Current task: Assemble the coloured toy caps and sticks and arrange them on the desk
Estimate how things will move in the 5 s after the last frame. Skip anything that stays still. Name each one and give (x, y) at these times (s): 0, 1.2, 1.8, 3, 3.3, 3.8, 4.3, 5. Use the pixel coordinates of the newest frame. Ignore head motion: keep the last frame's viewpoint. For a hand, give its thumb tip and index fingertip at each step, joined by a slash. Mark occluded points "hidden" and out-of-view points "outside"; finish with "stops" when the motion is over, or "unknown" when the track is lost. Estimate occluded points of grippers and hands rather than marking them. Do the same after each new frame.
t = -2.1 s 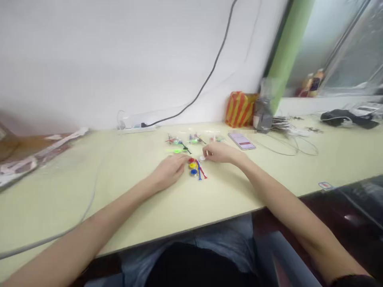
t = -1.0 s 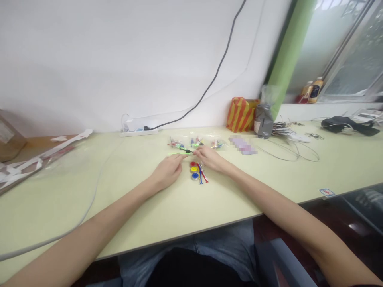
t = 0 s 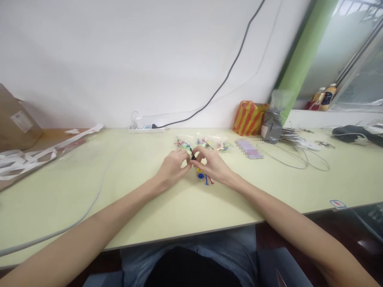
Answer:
black toy cap: (193, 157) (196, 166) (192, 168) (193, 166) (194, 167) (218, 168) (213, 169) (212, 169)
black toy stick: (192, 153) (197, 157) (209, 170) (213, 173) stops
left hand: (192, 162)/(190, 165) (199, 171)/(201, 169) (198, 169)/(196, 166) (201, 172)/(194, 161) (203, 176)/(197, 160) (191, 164)/(197, 151) (191, 165)/(199, 156) (192, 167)/(198, 171)
right hand: (191, 162)/(193, 157) (198, 165)/(202, 165) (205, 162)/(213, 165) (194, 164)/(198, 167) (194, 165)/(196, 169) (218, 170)/(220, 169) (214, 170)/(215, 170) (216, 166)/(215, 167)

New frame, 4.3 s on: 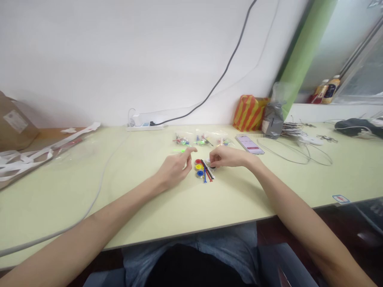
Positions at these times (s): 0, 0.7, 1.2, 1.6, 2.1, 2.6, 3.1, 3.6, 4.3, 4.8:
green toy cap: (183, 152) (183, 152) (183, 152) (183, 154) (195, 159) (194, 163) (187, 161) (185, 160) (186, 157) (188, 159)
green toy stick: (181, 151) (181, 151) (181, 151) (187, 153) (197, 153) (193, 162) (191, 156) (194, 166) (206, 169) (207, 172)
left hand: (190, 162)/(198, 153) (191, 164)/(196, 168) (178, 157)/(188, 150) (179, 157)/(184, 151) (191, 156)/(197, 157) (189, 157)/(193, 159) (194, 163)/(192, 158) (187, 161)/(186, 163) (192, 160)/(189, 158) (192, 161)/(192, 160)
right hand: (213, 167)/(214, 167) (215, 163)/(215, 164) (208, 150)/(202, 151) (204, 152)/(198, 148) (195, 152)/(193, 154) (192, 161)/(196, 164) (191, 160)/(194, 157) (192, 158)/(197, 159) (202, 158)/(210, 166) (190, 157)/(194, 162)

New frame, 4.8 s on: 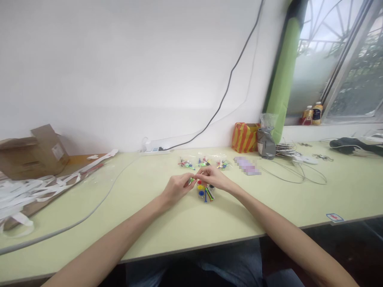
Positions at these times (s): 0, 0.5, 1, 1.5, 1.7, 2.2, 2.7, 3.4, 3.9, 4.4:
green toy cap: (192, 180) (198, 179) (204, 178) (227, 189) (227, 194) (218, 193) stops
left hand: (195, 182)/(195, 181) (197, 185)/(192, 187) (197, 183)/(200, 179) (194, 182)/(201, 180) (194, 184)/(202, 182) (194, 184)/(202, 183) (193, 184)/(202, 181) (173, 173)/(172, 162) (169, 173)/(165, 173) (168, 170)/(161, 163)
right hand: (194, 179)/(197, 183) (193, 183)/(197, 183) (205, 177)/(207, 180) (228, 190)/(230, 189) (227, 192)/(229, 191) (216, 194)/(220, 191) (212, 191)/(221, 187) (215, 169)/(210, 160) (215, 171)/(211, 159) (205, 177)/(206, 178)

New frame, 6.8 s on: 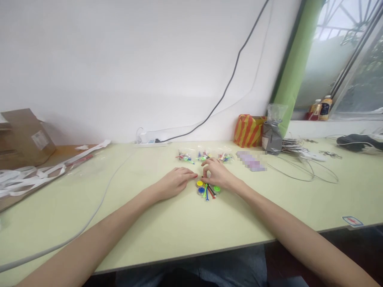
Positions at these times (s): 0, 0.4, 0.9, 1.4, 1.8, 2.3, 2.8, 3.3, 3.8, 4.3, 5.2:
red toy stick: (211, 192) (212, 192) (212, 191) (213, 191) (213, 191) (212, 190) (207, 178) (207, 166) (197, 164) (195, 170) (193, 176)
left hand: (187, 181)/(200, 178) (187, 181)/(200, 179) (188, 181)/(200, 178) (188, 181)/(200, 179) (188, 181)/(200, 179) (188, 181)/(200, 179) (187, 182)/(200, 180) (189, 180)/(200, 178) (196, 170)/(194, 180) (192, 168)/(182, 177) (190, 176)/(185, 181)
right hand: (200, 180)/(206, 181) (201, 180)/(205, 182) (203, 178)/(204, 179) (199, 181)/(204, 181) (200, 180)/(205, 181) (202, 179)/(205, 181) (203, 167)/(205, 169) (208, 154)/(209, 160) (203, 157)/(206, 163) (201, 167)/(202, 165) (198, 172)/(199, 172)

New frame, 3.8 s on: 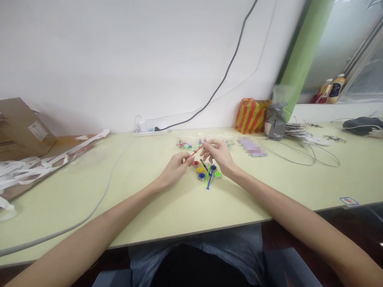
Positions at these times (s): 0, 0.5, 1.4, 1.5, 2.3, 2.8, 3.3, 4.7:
red toy cap: (196, 163) (196, 163) (196, 163) (196, 163) (186, 160) (182, 159) hidden hidden
red toy stick: (197, 151) (195, 157) (193, 162) (193, 162) (187, 159) (184, 157) (184, 163) hidden
left hand: (196, 157)/(194, 167) (192, 155)/(183, 164) (190, 162)/(185, 168) (189, 162)/(186, 169) (179, 157)/(178, 160) (185, 160)/(187, 163) (183, 159)/(185, 161) (195, 168)/(195, 169)
right hand: (203, 144)/(206, 150) (201, 154)/(202, 152) (199, 159)/(200, 159) (198, 158)/(200, 159) (205, 154)/(202, 156) (205, 163)/(204, 164) (207, 159)/(205, 160) (206, 168)/(205, 171)

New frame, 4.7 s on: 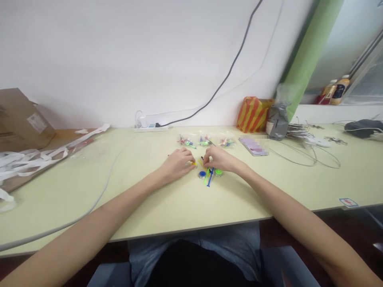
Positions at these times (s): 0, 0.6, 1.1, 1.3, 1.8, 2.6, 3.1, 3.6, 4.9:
yellow toy cap: (194, 163) (193, 163) (193, 163) (193, 163) (192, 163) (189, 155) (180, 159) (183, 163) hidden
blue toy cap: (202, 175) (202, 175) (202, 175) (202, 175) (202, 175) (202, 175) (202, 175) (202, 175) (192, 166)
yellow toy stick: (202, 163) (199, 159) (196, 155) (194, 157) (192, 161) (189, 154) (184, 160) (185, 162) hidden
left hand: (196, 165)/(195, 166) (191, 160)/(199, 149) (191, 157)/(191, 165) (189, 157)/(192, 159) (187, 161)/(186, 167) (182, 154)/(183, 159) (176, 160)/(175, 163) (181, 162)/(174, 168) (193, 167)/(194, 167)
right hand: (206, 166)/(205, 168) (199, 154)/(200, 157) (198, 148)/(198, 152) (198, 155)/(199, 158) (202, 159)/(200, 164) (196, 153)/(196, 157) (204, 151)/(198, 152) (203, 151)/(198, 155) (206, 171)/(205, 172)

